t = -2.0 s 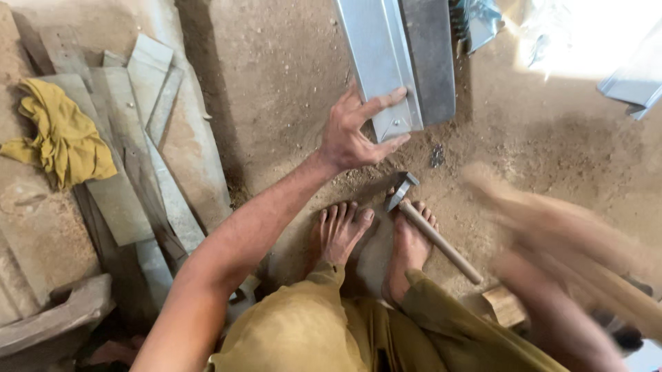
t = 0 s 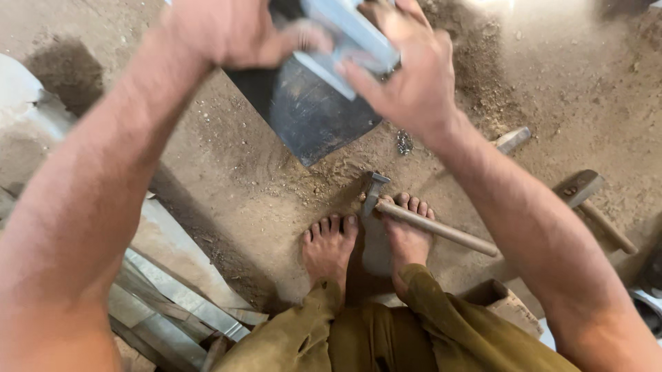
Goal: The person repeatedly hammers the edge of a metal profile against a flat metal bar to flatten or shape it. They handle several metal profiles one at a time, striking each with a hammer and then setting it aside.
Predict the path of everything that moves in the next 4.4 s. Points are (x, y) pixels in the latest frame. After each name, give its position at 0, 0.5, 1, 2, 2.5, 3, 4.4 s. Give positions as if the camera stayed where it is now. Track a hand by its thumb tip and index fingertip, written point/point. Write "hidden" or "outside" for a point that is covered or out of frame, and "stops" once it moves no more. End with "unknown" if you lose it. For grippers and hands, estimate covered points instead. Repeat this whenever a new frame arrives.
galvanized metal profile (first): (343, 41) (349, 83) (325, 59) (335, 59) (346, 55) (331, 30) outside
long-headed hammer with wooden handle: (514, 145) (514, 145) (514, 145) (434, 158) (512, 234) (505, 206) (539, 178)
small cross-peen hammer: (414, 218) (414, 218) (414, 218) (414, 218) (414, 218) (414, 218) (449, 183)
right hand: (347, 66)/(363, 22) (362, 112)/(351, 104) (359, 107)/(356, 100) (463, 217)/(470, 220) (478, 230)/(485, 210) (460, 225)/(479, 219) (433, 185)/(451, 153)

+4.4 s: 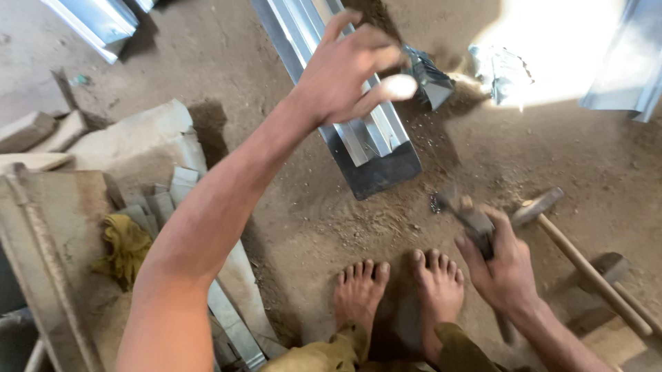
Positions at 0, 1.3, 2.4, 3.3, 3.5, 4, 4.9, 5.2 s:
galvanized metal profile (first): (346, 83) (329, 60) outside outside outside outside outside outside
galvanized metal profile (third): (88, 23) (88, 23) (88, 23) hidden hidden hidden outside outside
small cross-peen hammer: (478, 236) (402, 249) hidden hidden hidden hidden hidden hidden
left hand: (403, 101)/(386, 80) (359, 57)/(294, 24) (66, 7)/(36, 22) outside outside outside (91, 14)/outside (79, 4)/outside
right hand: (464, 241)/(480, 215) (400, 265)/(405, 239) outside (271, 8)/outside (270, 7)/outside (274, 5)/outside (277, 3)/outside (282, 3)/outside

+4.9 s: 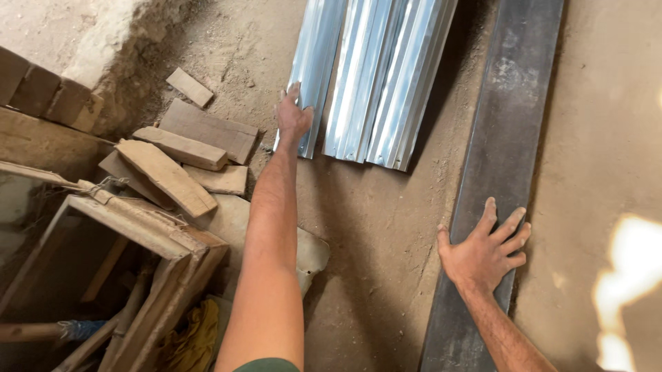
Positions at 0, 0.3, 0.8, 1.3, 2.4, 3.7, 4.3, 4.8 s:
left hand: (313, 107)/(297, 75) (315, 101)/(297, 71) (471, 370)/(480, 341) outside outside outside outside outside
right hand: (444, 232)/(495, 203) (446, 232)/(497, 204) (441, 217)/(494, 191) outside/(644, 368) outside outside outside outside

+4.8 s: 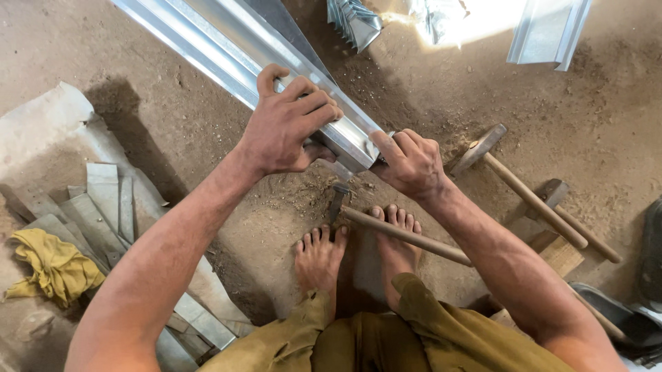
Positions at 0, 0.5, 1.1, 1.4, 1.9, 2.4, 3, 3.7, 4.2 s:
galvanized metal profile (second): (264, 67) (261, 84) (276, 103) (269, 96) (270, 102) (276, 121) (268, 119) (282, 136) (288, 132)
small cross-peen hammer: (385, 227) (385, 227) (398, 214) (432, 175) (390, 137) (413, 204) (403, 170) (358, 227) (358, 227)
small sheet-metal corner piece: (378, 153) hidden hidden hidden hidden hidden hidden (326, 183) (328, 164)
left hand: (327, 153)/(335, 118) (335, 173)/(324, 129) (328, 160)/(308, 128) (328, 160)/(312, 126) (322, 154)/(309, 124) (343, 174)/(327, 150) (340, 163)/(346, 127) (341, 185)/(293, 135) (343, 168)/(313, 129)
right hand: (365, 157)/(374, 134) (339, 217)/(387, 122) (392, 226)/(403, 207) (416, 168)/(448, 171) (379, 129)/(412, 139) (398, 164)/(430, 169) (398, 157)/(427, 167) (331, 175)/(331, 174) (411, 168)/(408, 158)

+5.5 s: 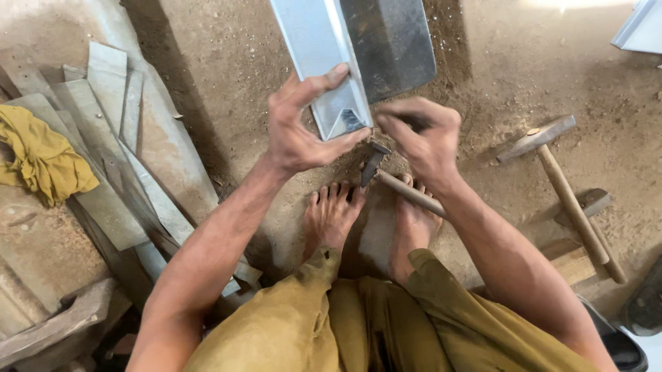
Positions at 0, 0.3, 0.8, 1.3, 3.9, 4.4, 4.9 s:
galvanized metal profile (second): (321, 64) (337, 56) (343, 48) (341, 34) (395, 21) (402, 15) (425, 50)
long-headed hammer with wooden handle: (553, 174) (553, 174) (545, 162) (424, 132) (535, 202) stops
small sheet-metal corner piece: (349, 122) (363, 109) (370, 107) hidden hidden hidden hidden
left hand: (362, 133)/(345, 74) (377, 122)/(361, 61) (384, 116)/(370, 61) (375, 110)/(369, 58) (360, 38)/outside (377, 33)/outside (473, 6)/outside
right hand: (387, 119)/(388, 110) (443, 116)/(453, 95) (543, 210)/(559, 204) (451, 178)/(470, 183) (419, 108)/(424, 98) (404, 60)/(441, 6) (423, 76)/(416, 67)

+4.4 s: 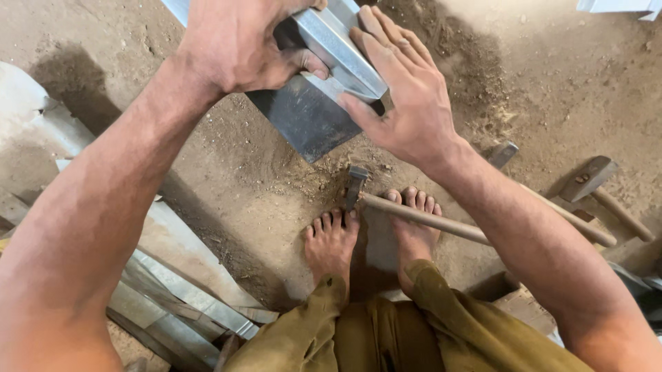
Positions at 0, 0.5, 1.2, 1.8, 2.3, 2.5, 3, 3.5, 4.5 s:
galvanized metal profile (second): (336, 50) (372, 73) (355, 64) (341, 63) (342, 58) (340, 52) (342, 42) (334, 31) (337, 37)
long-headed hammer with wooden handle: (528, 189) (528, 189) (528, 189) (501, 182) (504, 197) (479, 175) (464, 160) (479, 150) (499, 163)
left hand: (320, 68)/(309, 11) (405, 24)/(364, 17) (390, 119)/(383, 36) (374, 126)/(372, 49) (376, 125)/(381, 47) (371, 122)/(377, 45) (375, 122)/(382, 43) (371, 123)/(382, 44) (367, 126)/(378, 44)
right hand: (350, 96)/(371, 35) (377, 98)/(370, 86) (429, 123)/(443, 95) (512, 236)/(528, 228) (495, 212)/(493, 208) (496, 211)/(494, 202) (466, 202)/(478, 209) (486, 195)/(500, 194) (472, 190)/(473, 175)

